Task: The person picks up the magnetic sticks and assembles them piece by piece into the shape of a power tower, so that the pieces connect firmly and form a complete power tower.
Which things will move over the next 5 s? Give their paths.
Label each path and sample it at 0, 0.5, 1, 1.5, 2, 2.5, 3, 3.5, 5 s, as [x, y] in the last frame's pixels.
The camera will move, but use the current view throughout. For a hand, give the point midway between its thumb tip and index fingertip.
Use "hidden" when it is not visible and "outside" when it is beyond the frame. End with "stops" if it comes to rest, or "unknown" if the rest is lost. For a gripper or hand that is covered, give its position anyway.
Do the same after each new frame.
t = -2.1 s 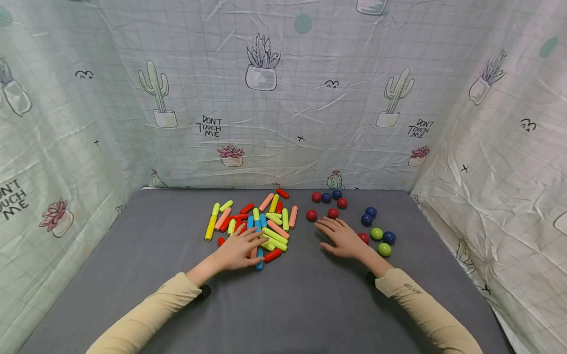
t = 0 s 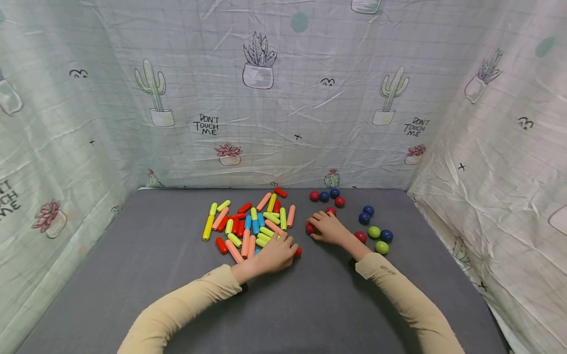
red magnetic stick: [298, 252] [301, 247] [302, 248] [302, 245] [303, 241] [305, 247] [305, 245] [302, 246] [298, 245]
red magnetic ball: [310, 228] [311, 240] [311, 246] [303, 255] hidden hidden hidden hidden hidden
dark blue magnetic ball: hidden hidden [336, 230] [336, 230] [335, 230] [332, 232] [314, 238] [308, 237] hidden
left hand: [293, 254] [296, 249] [297, 250] [299, 243] [311, 261] [297, 257] [295, 259] stops
right hand: [307, 229] [308, 243] [308, 249] [310, 257] [331, 230] [330, 233] [312, 241] [304, 239] [267, 217]

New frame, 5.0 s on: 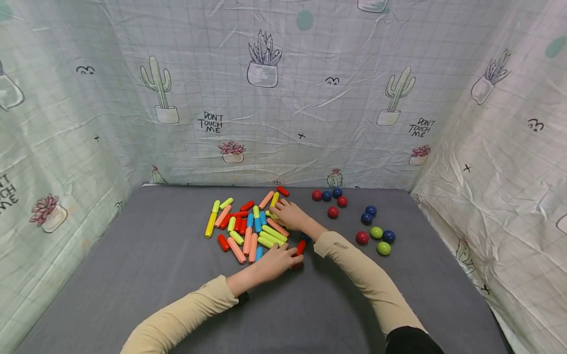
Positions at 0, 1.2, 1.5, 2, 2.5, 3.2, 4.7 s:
lime green magnetic stick: hidden [310, 228] [317, 238] [316, 240] [319, 243] stops
red magnetic ball: [333, 212] [333, 212] [333, 212] [333, 212] [332, 213] [331, 213] [328, 249]
right hand: [270, 217] [308, 231] [315, 240] [315, 242] [323, 218] [328, 217] [323, 252]

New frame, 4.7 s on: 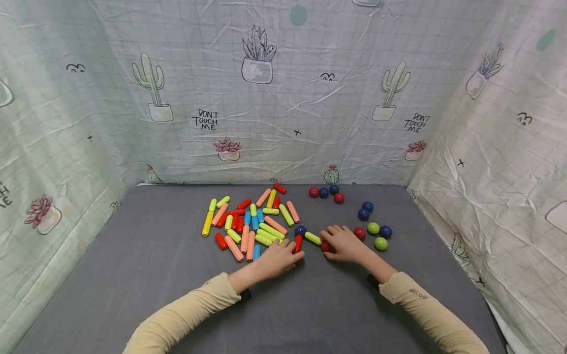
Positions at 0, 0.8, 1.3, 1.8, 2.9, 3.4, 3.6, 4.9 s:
light blue magnetic stick: [254, 223] [254, 223] [254, 223] hidden [258, 228] [256, 223] [255, 220] [312, 255]
left hand: [297, 263] [287, 252] [282, 249] [256, 225] [258, 227] [255, 222] [251, 222] [310, 257]

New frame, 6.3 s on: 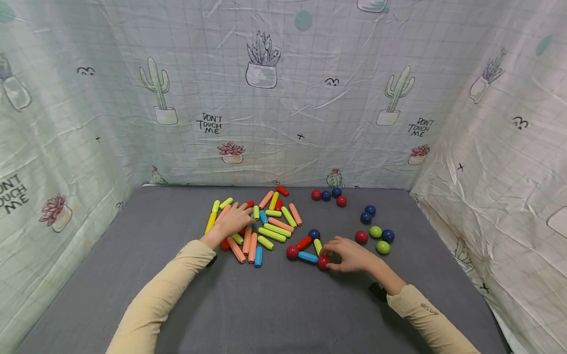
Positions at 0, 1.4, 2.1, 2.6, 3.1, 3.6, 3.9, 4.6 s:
light blue magnetic stick: [251, 217] [269, 211] [317, 222] stops
light blue magnetic stick: [259, 257] [259, 257] [259, 257] [259, 257] [259, 257] [261, 261] [267, 260] [309, 248]
left hand: [249, 223] [272, 215] [317, 222] [291, 224] [261, 251] [260, 267] [266, 263] [309, 252]

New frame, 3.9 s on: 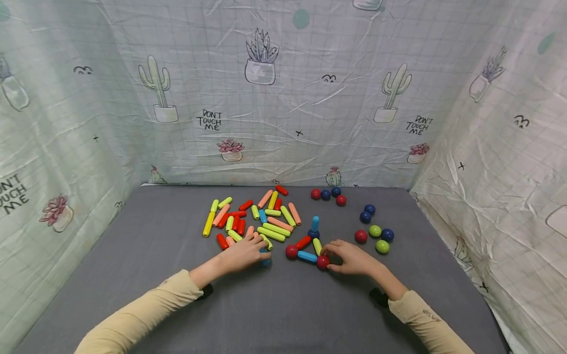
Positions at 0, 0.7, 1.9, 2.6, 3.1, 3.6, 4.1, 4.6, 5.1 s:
light blue magnetic stick: [265, 257] [307, 243] [324, 249] stops
lime green magnetic stick: [267, 243] [267, 243] hidden [267, 246] [269, 246] [289, 234] [293, 238] stops
red magnetic ball: [361, 236] [361, 236] [361, 236] [361, 236] [361, 236] [361, 236] [361, 236] [358, 235] [339, 219]
left hand: [264, 260] [307, 247] [275, 237] [264, 243] [266, 244] [289, 238] stops
right hand: [323, 263] [323, 259] [326, 254] [326, 254] [326, 255] [326, 255] [328, 249] [354, 235] [335, 220]

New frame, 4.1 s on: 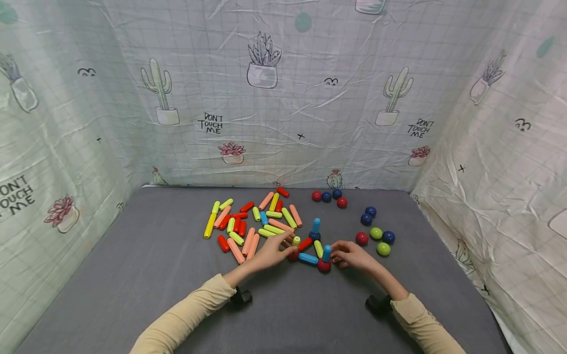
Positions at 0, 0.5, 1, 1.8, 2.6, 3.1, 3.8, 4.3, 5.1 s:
red magnetic ball: [361, 238] [360, 237] [341, 222] [318, 214] stops
dark blue magnetic ball: [366, 219] [366, 219] hidden hidden [363, 217] [356, 215] [311, 227] [301, 239] [300, 237]
right hand: [331, 252] [356, 238] [337, 223] [316, 212] [360, 216] [351, 217] [306, 229] [295, 242] [341, 230]

